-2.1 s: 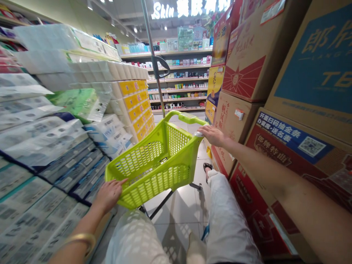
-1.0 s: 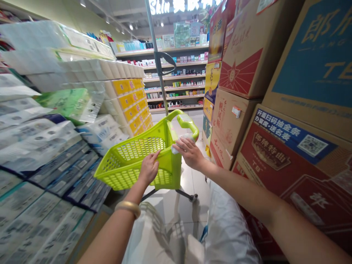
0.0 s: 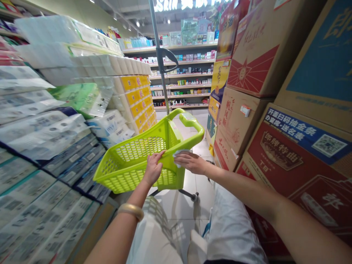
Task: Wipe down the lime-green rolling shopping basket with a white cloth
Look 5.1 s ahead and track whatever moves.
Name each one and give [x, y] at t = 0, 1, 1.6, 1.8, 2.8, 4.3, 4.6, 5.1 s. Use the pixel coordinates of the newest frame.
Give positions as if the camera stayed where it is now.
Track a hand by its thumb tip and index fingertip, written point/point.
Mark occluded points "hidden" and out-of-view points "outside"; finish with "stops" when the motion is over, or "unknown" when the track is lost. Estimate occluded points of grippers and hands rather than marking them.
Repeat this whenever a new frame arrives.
lime-green rolling shopping basket: [147, 160] [147, 161] [147, 162] [145, 163] [143, 161] [146, 161] [151, 159] [154, 156]
white cloth: [179, 157] [169, 156] [188, 151] [197, 148] [195, 139] [191, 162] [183, 171] [183, 151]
left hand: [159, 163]/[166, 151] [158, 166]/[164, 154] [156, 168]/[162, 156] [154, 171]/[161, 158] [146, 167]/[152, 162] [141, 166]/[147, 167] [138, 158]/[147, 159] [174, 164]/[173, 172]
right hand: [181, 163]/[173, 162] [172, 159]/[166, 155] [192, 149]/[185, 145] [200, 144]/[192, 145] [197, 137]/[189, 138] [191, 155]/[183, 159] [186, 169]/[172, 172] [187, 151]/[174, 149]

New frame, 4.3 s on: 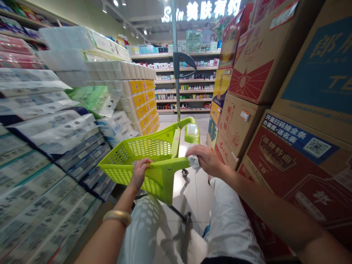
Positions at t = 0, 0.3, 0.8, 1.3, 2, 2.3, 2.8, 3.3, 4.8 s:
lime-green rolling shopping basket: [151, 160] [155, 158] [161, 154] [164, 152] [164, 153] [165, 152] [167, 154] stops
white cloth: [194, 161] [187, 167] [187, 150] [181, 149] [178, 149] [190, 138] [181, 160] [192, 147] [188, 145]
left hand: [147, 165]/[151, 166] [144, 157]/[151, 158] [179, 161]/[177, 169] [180, 155]/[175, 167] [174, 157]/[172, 169] [170, 157]/[172, 165] [168, 156]/[170, 166] [169, 158]/[171, 165] [158, 158]/[163, 162]
right hand: [194, 154]/[186, 157] [190, 165]/[177, 168] [190, 150]/[179, 148] [179, 146]/[177, 147] [176, 144]/[181, 149] [189, 133]/[191, 139] [180, 162]/[171, 156] [189, 163]/[181, 151] [188, 144]/[182, 140]

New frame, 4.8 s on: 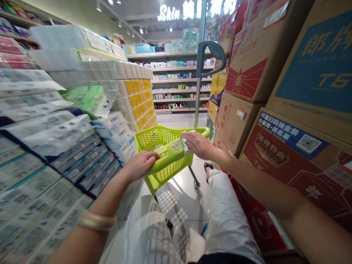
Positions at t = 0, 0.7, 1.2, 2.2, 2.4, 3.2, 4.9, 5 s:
lime-green rolling shopping basket: [166, 154] [164, 155] [161, 153] [158, 154] [158, 155] [158, 159] [161, 153] [156, 152]
white cloth: [185, 144] [187, 147] [184, 156] [180, 162] [188, 155] [183, 134] [131, 128] [126, 106]
left hand: [155, 157]/[160, 161] [135, 150]/[139, 141] [158, 144]/[157, 148] [150, 151]/[152, 150] [149, 153]/[152, 152] [143, 161]/[152, 160] [152, 163]/[154, 163] [152, 162]/[155, 161]
right hand: [185, 143]/[179, 139] [188, 147]/[183, 139] [187, 156]/[177, 150] [182, 164]/[173, 158] [193, 159]/[188, 148] [181, 131]/[185, 119] [129, 120]/[128, 124] [124, 100]/[124, 105]

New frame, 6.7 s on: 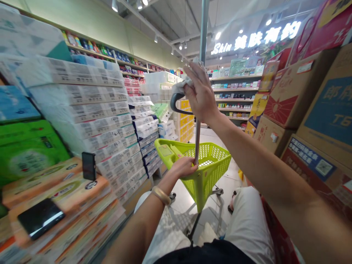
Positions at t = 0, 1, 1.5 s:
lime-green rolling shopping basket: [197, 165] [198, 170] [199, 172]
white cloth: [181, 86] [204, 124] [204, 160]
left hand: [197, 166]/[196, 167] [204, 171]/[204, 159] [202, 168]/[200, 149]
right hand: [183, 87]/[179, 67] [206, 119]/[209, 107] [202, 163]/[200, 154]

